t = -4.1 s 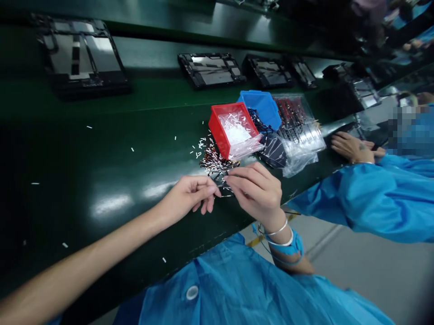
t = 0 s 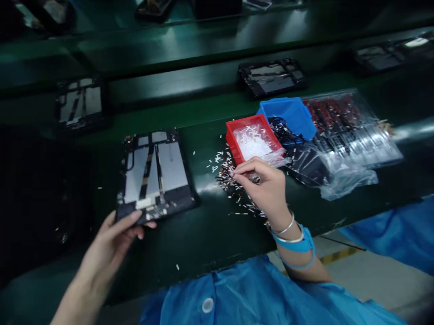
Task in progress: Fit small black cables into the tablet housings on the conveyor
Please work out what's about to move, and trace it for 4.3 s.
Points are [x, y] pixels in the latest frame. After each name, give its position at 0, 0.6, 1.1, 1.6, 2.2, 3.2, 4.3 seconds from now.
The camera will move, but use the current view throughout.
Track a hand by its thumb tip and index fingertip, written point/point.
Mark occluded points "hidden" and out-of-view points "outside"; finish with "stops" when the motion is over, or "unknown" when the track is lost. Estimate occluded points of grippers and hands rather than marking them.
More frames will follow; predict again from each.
open black tablet housing: [155, 176] [173, 216] stops
small black cable: [231, 176] [147, 225] [149, 223] [150, 218] [153, 216] [155, 210] [153, 208]
left hand: [146, 215]/[142, 211] [127, 256]/[132, 248] [135, 248]/[144, 231] [143, 246]/[147, 229] [147, 246]/[155, 227] [145, 244]/[157, 230] [152, 233]/[156, 218]
right hand: [233, 173]/[234, 179] [147, 223]/[149, 221] [153, 218]/[151, 220] [157, 212]/[156, 216] [156, 210]/[156, 212] [157, 206]/[155, 208] [157, 199]/[154, 202]

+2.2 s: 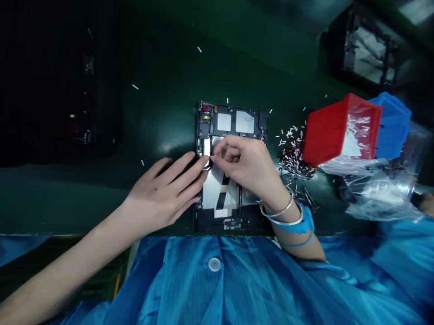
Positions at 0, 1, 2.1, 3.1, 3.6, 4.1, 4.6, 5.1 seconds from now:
open black tablet housing: [232, 170] [232, 170] [232, 170] [250, 101] outside hidden hidden hidden
small black cable: [210, 162] [211, 156] [213, 153] [246, 57] hidden hidden hidden hidden
small black cable: hidden hidden hidden hidden hidden [320, 209] [325, 207] [336, 183]
left hand: [195, 193]/[208, 176] [190, 189]/[205, 180] [208, 182]/[215, 167] [202, 152]/[206, 97] unknown
right hand: [213, 157]/[215, 159] [214, 153]/[215, 154] [218, 143]/[214, 145] [319, 193]/[300, 182] [349, 212]/[338, 211] [329, 210]/[325, 210] [338, 212]/[330, 215] [337, 193]/[342, 194]

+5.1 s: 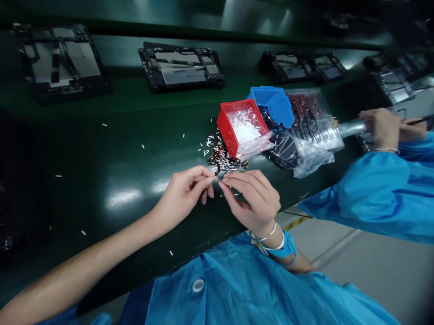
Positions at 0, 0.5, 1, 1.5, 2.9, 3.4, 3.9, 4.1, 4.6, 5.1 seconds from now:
open black tablet housing: [182, 68] [182, 68] [182, 68] [182, 68] [182, 68] [162, 99] [151, 118] [161, 170] [180, 186] [180, 186]
small black cable: [217, 176] [216, 176] [212, 170] [202, 164] [226, 159] [246, 145] [240, 149] [219, 165] [146, 198] [146, 195]
left hand: [217, 178]/[216, 187] [213, 183]/[222, 179] [216, 175]/[214, 177] [210, 176]/[218, 176] [202, 154]/[206, 155] unknown
right hand: [220, 183]/[218, 183] [220, 177]/[216, 176] [215, 174]/[211, 175] [212, 177]/[210, 175] [238, 160]/[231, 161] [251, 144]/[247, 144] [244, 150]/[242, 148] [224, 165]/[224, 163] [145, 198]/[147, 192] [149, 191]/[148, 192]

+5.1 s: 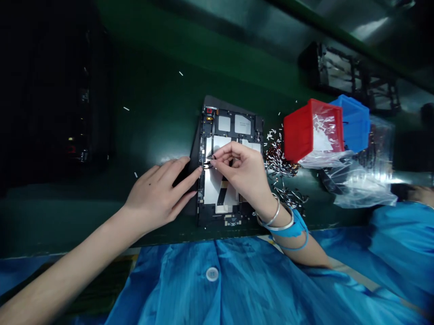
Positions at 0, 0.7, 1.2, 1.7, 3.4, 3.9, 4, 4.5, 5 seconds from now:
open black tablet housing: [229, 169] [229, 169] [229, 169] [229, 169] [206, 154] [188, 80] [184, 60] outside outside
small black cable: [207, 163] [210, 161] [213, 159] [212, 160] [218, 135] hidden hidden hidden hidden
small black cable: hidden hidden hidden hidden hidden hidden [304, 198] [312, 183] [304, 177]
left hand: [190, 189]/[199, 170] [195, 188]/[201, 171] [202, 195]/[212, 171] [203, 195]/[210, 169] unknown
right hand: [212, 161]/[213, 161] [212, 156]/[215, 154] [216, 151]/[219, 152] [217, 150]/[216, 152] [257, 192]/[251, 170] [318, 202]/[314, 199] [310, 201]/[307, 199] [325, 191]/[317, 193] [310, 179]/[305, 180]

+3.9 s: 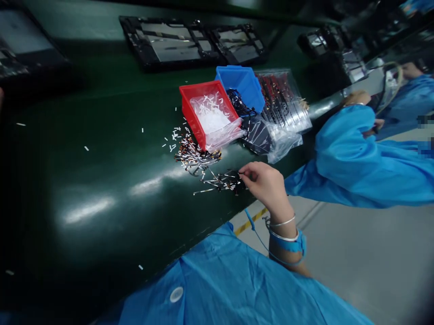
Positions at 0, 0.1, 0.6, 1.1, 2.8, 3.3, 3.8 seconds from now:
open black tablet housing: [170, 42] [170, 42] [170, 42] [170, 42] [170, 42] [153, 39] [134, 36]
small black cable: hidden [233, 178] [199, 177] [173, 182] [164, 168] [185, 139] [187, 157]
right hand: [244, 175]/[239, 174] [238, 177]/[235, 177] [211, 178]/[205, 184] [176, 183]/[169, 187] [187, 151]/[170, 146] [197, 145]/[185, 133] [196, 147]/[188, 152]

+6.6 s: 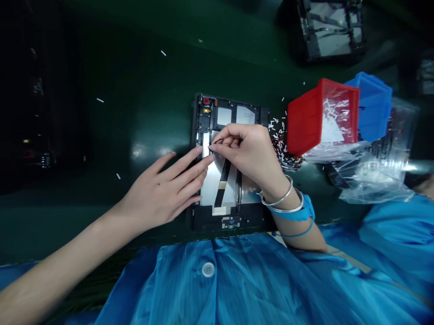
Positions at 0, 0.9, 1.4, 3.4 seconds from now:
left hand: [200, 194]/[207, 173] [184, 189]/[194, 161] [187, 189]/[201, 171] [316, 95]/[303, 78]
right hand: [210, 147]/[213, 148] [230, 142]/[223, 139] [223, 162]/[211, 152] [342, 204]/[337, 206]

